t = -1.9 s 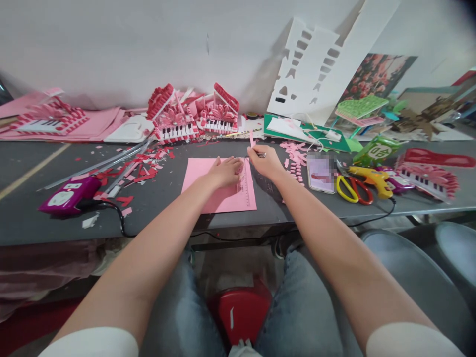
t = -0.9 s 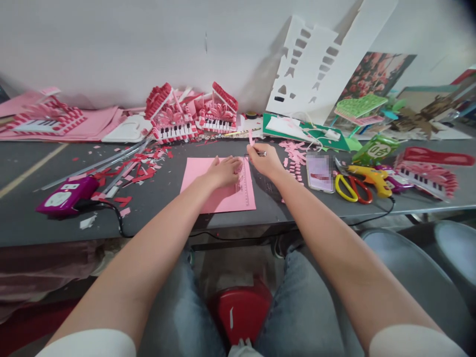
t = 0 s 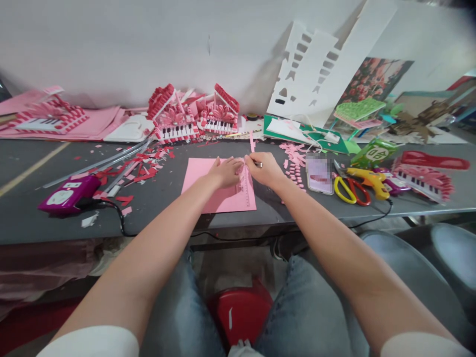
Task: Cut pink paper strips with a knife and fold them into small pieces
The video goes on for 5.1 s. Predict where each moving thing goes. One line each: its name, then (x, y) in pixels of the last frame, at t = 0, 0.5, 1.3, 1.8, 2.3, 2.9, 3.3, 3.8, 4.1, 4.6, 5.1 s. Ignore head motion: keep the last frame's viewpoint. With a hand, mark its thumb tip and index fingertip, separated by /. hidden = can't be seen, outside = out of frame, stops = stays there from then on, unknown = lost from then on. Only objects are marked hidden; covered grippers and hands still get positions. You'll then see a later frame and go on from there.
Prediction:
slim dark pen-like craft knife: (256, 163) (261, 154) (257, 155) (259, 153) (258, 156) (259, 154) (258, 153) (258, 155) (261, 152) (259, 152) (257, 154)
right hand: (247, 156)/(258, 166) (248, 146)/(257, 160) (248, 150)/(257, 160) (248, 149)/(257, 159) (248, 149)/(255, 160) (249, 148)/(256, 160) (248, 149)/(257, 158) (248, 151)/(256, 161) (250, 143)/(256, 154) (249, 147)/(258, 158) (247, 150)/(257, 159)

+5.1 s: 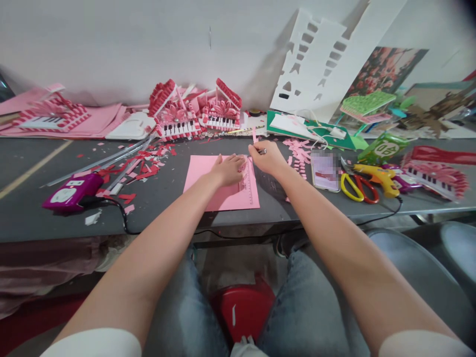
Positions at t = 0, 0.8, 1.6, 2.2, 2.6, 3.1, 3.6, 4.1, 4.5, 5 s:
slim dark pen-like craft knife: (260, 151) (261, 156) (260, 144) (258, 147) (258, 147) (258, 147) (258, 151) (262, 160) (263, 161) (262, 147)
right hand: (250, 146)/(260, 155) (251, 155)/(261, 164) (252, 140)/(258, 150) (249, 143)/(257, 151) (250, 142)/(258, 151) (250, 143)/(257, 151) (248, 148)/(257, 156) (251, 157)/(263, 165) (255, 159)/(263, 170) (253, 142)/(261, 153)

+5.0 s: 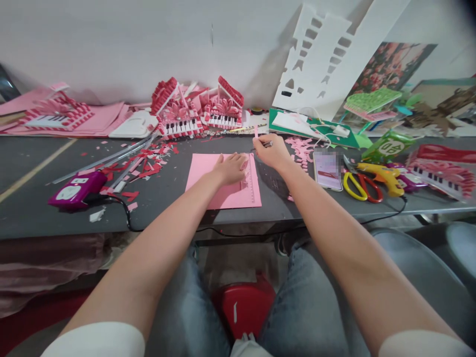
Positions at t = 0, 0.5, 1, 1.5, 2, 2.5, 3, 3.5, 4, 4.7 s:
slim dark pen-like craft knife: (264, 146) (262, 147) (259, 150) (262, 156) (263, 161) (263, 148) (263, 148) (260, 150) (263, 159) (267, 150)
right hand: (255, 140)/(263, 151) (253, 143)/(262, 152) (250, 147)/(258, 155) (252, 152)/(261, 160) (254, 161)/(264, 169) (253, 142)/(262, 152) (254, 143)/(261, 153) (251, 147)/(259, 155) (253, 156)/(264, 164) (257, 144)/(263, 157)

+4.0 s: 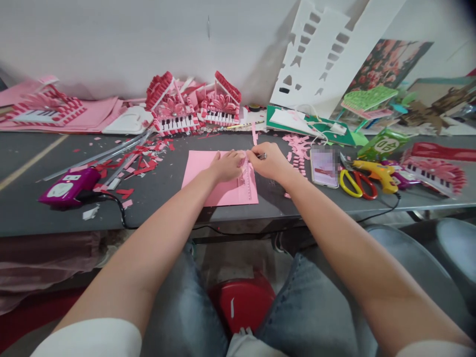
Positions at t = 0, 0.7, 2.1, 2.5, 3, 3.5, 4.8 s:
slim dark pen-like craft knife: (260, 156) (264, 147) (261, 161) (268, 151) (262, 146) (261, 147) (267, 156)
right hand: (250, 153)/(261, 161) (253, 141)/(260, 154) (250, 158)/(262, 167) (256, 143)/(263, 158) (252, 140)/(258, 152) (251, 140)/(260, 151) (253, 150)/(262, 163)

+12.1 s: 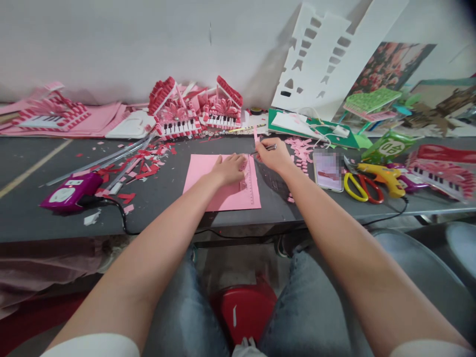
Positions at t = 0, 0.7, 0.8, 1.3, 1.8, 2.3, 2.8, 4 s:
slim dark pen-like craft knife: (265, 149) (265, 148) (265, 148) (264, 148) (264, 149) (261, 152) (258, 157) (257, 167)
right hand: (254, 142)/(260, 152) (256, 142)/(258, 154) (258, 140)/(259, 151) (253, 141)/(258, 151) (254, 142)/(257, 153) (251, 147)/(259, 156) (249, 152)/(258, 161) (251, 163)/(257, 173)

